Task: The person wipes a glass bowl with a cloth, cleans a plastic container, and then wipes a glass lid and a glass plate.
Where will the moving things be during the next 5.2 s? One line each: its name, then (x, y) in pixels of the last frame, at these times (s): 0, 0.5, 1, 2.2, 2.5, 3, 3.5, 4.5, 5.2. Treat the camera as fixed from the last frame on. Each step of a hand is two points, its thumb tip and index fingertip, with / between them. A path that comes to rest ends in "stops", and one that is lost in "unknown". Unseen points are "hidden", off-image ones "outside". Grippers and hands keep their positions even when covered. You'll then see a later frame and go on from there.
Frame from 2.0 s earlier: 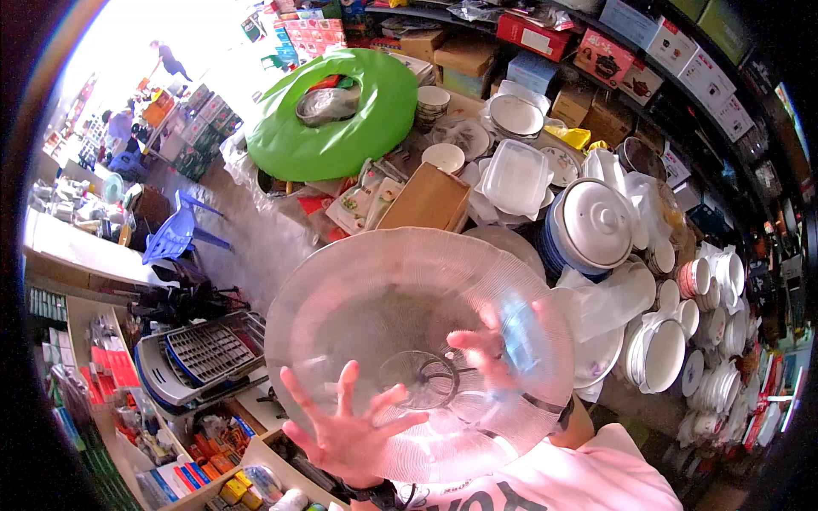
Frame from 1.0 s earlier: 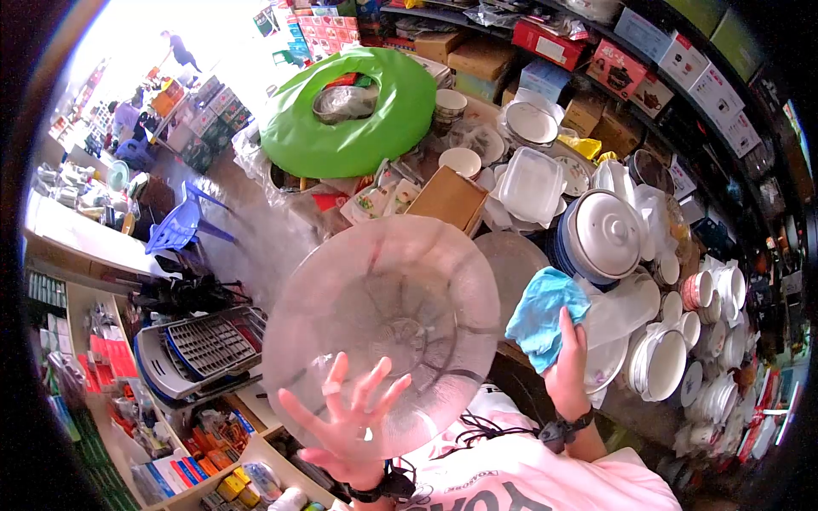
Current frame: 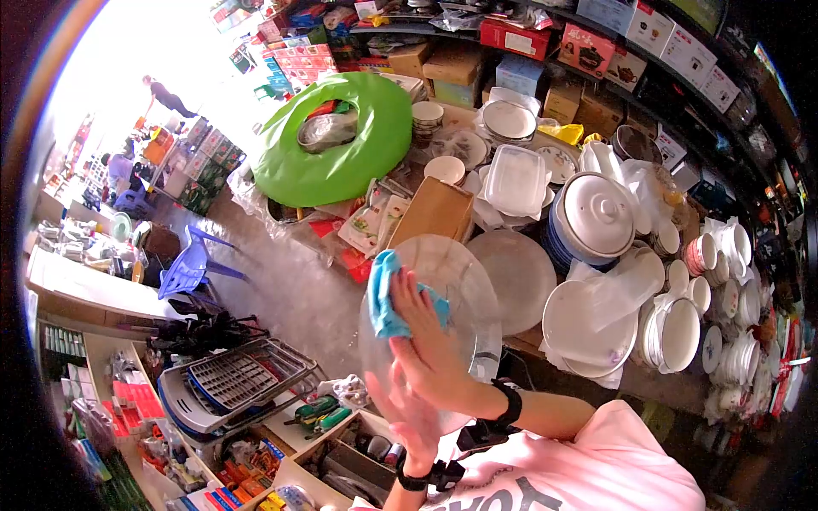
clear glass plate: (429, 335) (382, 316) (430, 323) (446, 220) (455, 224) (594, 267) (609, 291) (609, 294) (621, 355)
blue cloth: (399, 296) (362, 394) (404, 384) (446, 282) (449, 294) (564, 344) (591, 357) (597, 360) (594, 408)
clear plastic container: (515, 180) (515, 180) (515, 180) (515, 180) (515, 180) (515, 180) (515, 180) (515, 180) (547, 162)
left hand: (388, 428)/(357, 367) (321, 417)/(306, 354) (380, 373)/(366, 316) (428, 235)/(434, 221) (407, 195)/(404, 180) (463, 199)/(425, 161) (457, 237)/(460, 185) (458, 249)/(455, 203) (549, 181)/(529, 135)
right hand: (390, 335)/(395, 275) (368, 435)/(344, 381) (417, 404)/(405, 381) (477, 273)/(468, 266) (490, 283)/(482, 278) (607, 348)/(607, 333) (628, 369)/(627, 352) (633, 365)/(628, 349) (611, 418)/(618, 410)

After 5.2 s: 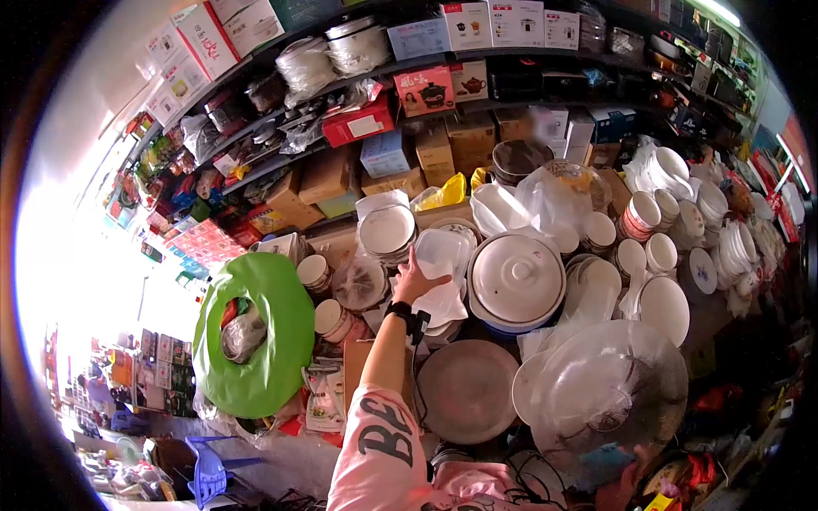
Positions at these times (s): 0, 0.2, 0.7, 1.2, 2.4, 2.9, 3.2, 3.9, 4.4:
clear glass plate: (608, 402) (606, 399) (594, 371) (537, 356) (384, 406) stops
blue cloth: (605, 462) (604, 455) (607, 429) (608, 359) (402, 367) (334, 385) (341, 422) (415, 386) (375, 336)
clear plastic container: (440, 262) (421, 273) (412, 279) (414, 286) stops
left hand: (451, 280)/(408, 243) (438, 280)/(386, 260) (427, 278)/(377, 266) (420, 432)/(477, 338) (326, 422)/(336, 397) (322, 418)/(338, 395) stops
right hand: (624, 463)/(631, 446) (624, 454)/(630, 438) (638, 418)/(631, 402) (591, 404)/(575, 400) (394, 366)/(407, 354) (335, 390)/(341, 383) (356, 427)/(349, 413) (434, 387)/(426, 377) (382, 351)/(380, 334)

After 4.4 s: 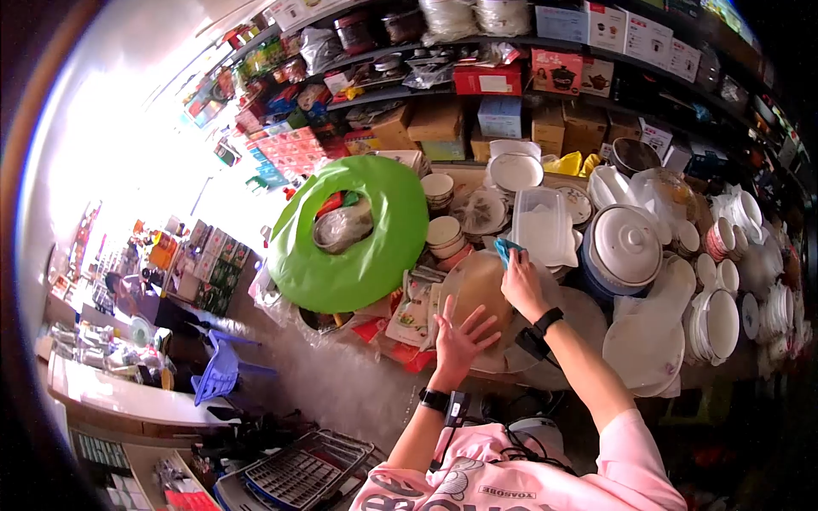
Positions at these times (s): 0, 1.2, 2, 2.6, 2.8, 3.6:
blue cloth: (507, 250) (488, 270) (508, 291) (508, 336) (525, 309) (454, 291)
right hand: (509, 267)/(513, 250) (493, 286)/(492, 273) (505, 312)/(503, 292) (509, 358)/(499, 336) (522, 330)/(518, 309) (444, 308)/(442, 288)

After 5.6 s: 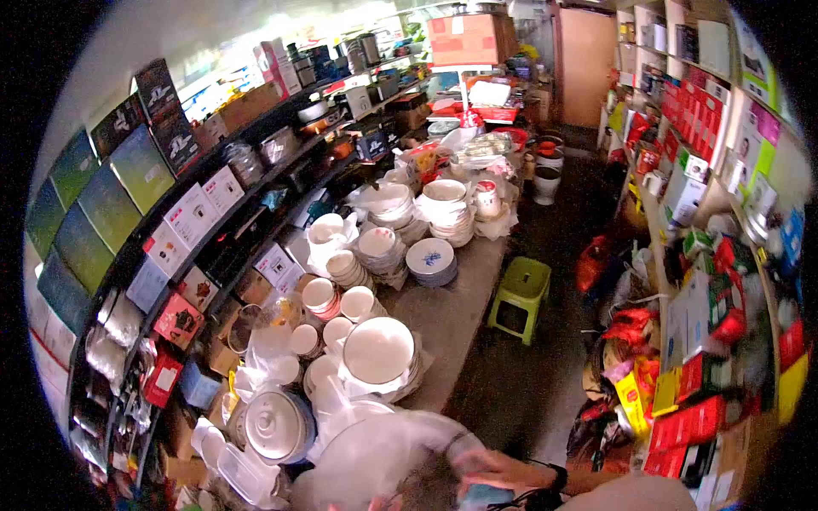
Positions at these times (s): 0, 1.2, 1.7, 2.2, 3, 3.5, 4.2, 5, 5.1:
clear glass plate: (399, 470) (435, 294) (420, 298) (418, 302) (424, 311) (433, 317) (447, 332) hidden hidden
blue cloth: (487, 494) (496, 308) (477, 310) (479, 310) (479, 309) (492, 293) (487, 402) (432, 479) (429, 480)
left hand: outside/(343, 505) (450, 341)/(439, 344) (441, 349)/(431, 358) (433, 353)/(415, 361) (436, 356)/(427, 363) (443, 353)/(437, 363) (490, 466)/(487, 465) outside outside
right hand: (467, 475)/(454, 463) (480, 299)/(478, 300) (459, 306)/(460, 306) (455, 310)/(459, 308) (464, 309)/(456, 314) (488, 289)/(481, 296) (478, 399)/(475, 405) (424, 483)/(426, 492) (421, 484)/(422, 492)

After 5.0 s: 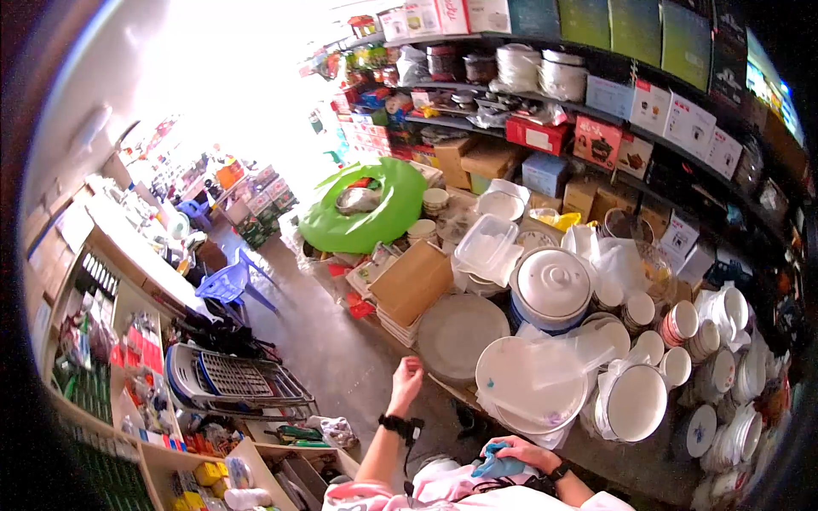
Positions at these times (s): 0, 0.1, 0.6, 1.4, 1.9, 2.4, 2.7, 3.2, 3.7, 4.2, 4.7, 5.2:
blue cloth: (498, 462) (499, 459) (457, 426) (453, 390) (451, 388) (441, 380) (434, 361) (419, 324) (454, 327) (429, 264) (408, 253) (405, 253)
clear glass plate: (463, 336) (463, 336) (463, 336) (463, 335) (462, 332) (454, 317) (434, 293) (400, 265) stops
left hand: (421, 365)/(418, 358) (420, 349)/(416, 339) (430, 335)/(423, 317) (430, 341)/(423, 321) (425, 339)/(422, 320) (416, 323)/(412, 297) (392, 296)/(388, 269) (355, 247)/(375, 246) stops
right hand: (496, 455)/(484, 453) (496, 452)/(484, 449) (461, 416)/(457, 413) (464, 376)/(474, 382) (462, 374)/(471, 379) (450, 366)/(458, 364) (440, 348)/(449, 344) (424, 307)/(432, 306) (473, 319)/(472, 319) (428, 270)/(435, 257) (405, 265)/(410, 255) (417, 253)/(423, 245)

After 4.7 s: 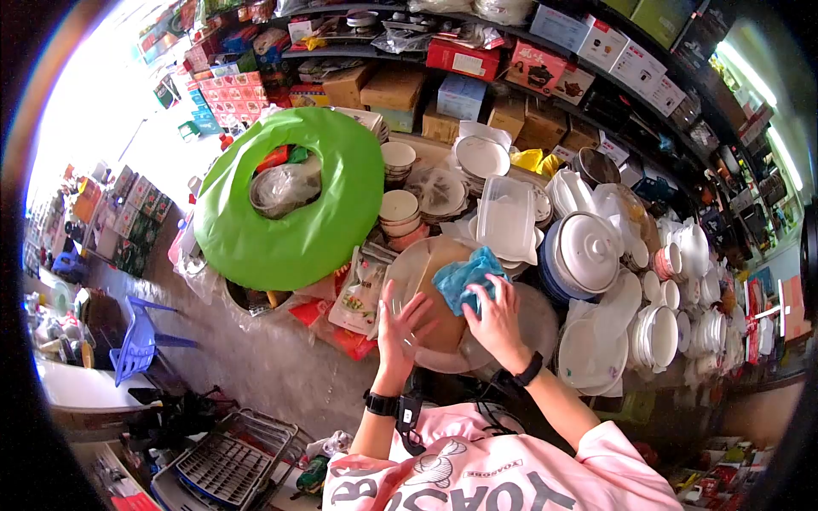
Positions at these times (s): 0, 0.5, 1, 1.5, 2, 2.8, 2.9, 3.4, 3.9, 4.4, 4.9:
blue cloth: (465, 278) (470, 283) (473, 276) (468, 268) (440, 258) (401, 293) (404, 303) (442, 341) (482, 330) (495, 287) (476, 250)
left hand: (381, 299)/(393, 279) (384, 299)/(395, 279) (387, 298)/(395, 279) (386, 298)/(395, 278) (383, 297)/(394, 279) (372, 300)/(396, 285) (377, 298)/(396, 279) (386, 297)/(395, 277) (388, 296)/(395, 277) (403, 297)/(397, 278) (414, 302)/(396, 278)
right hand: (469, 298)/(472, 281) (494, 279)/(492, 263) (497, 255)/(505, 248) (457, 284)/(488, 251) (416, 276)/(453, 241) (395, 323)/(399, 287) (401, 335)/(398, 302) (445, 375)/(436, 337) (474, 360)/(475, 328) (490, 311)/(493, 278) (460, 269)/(469, 240)

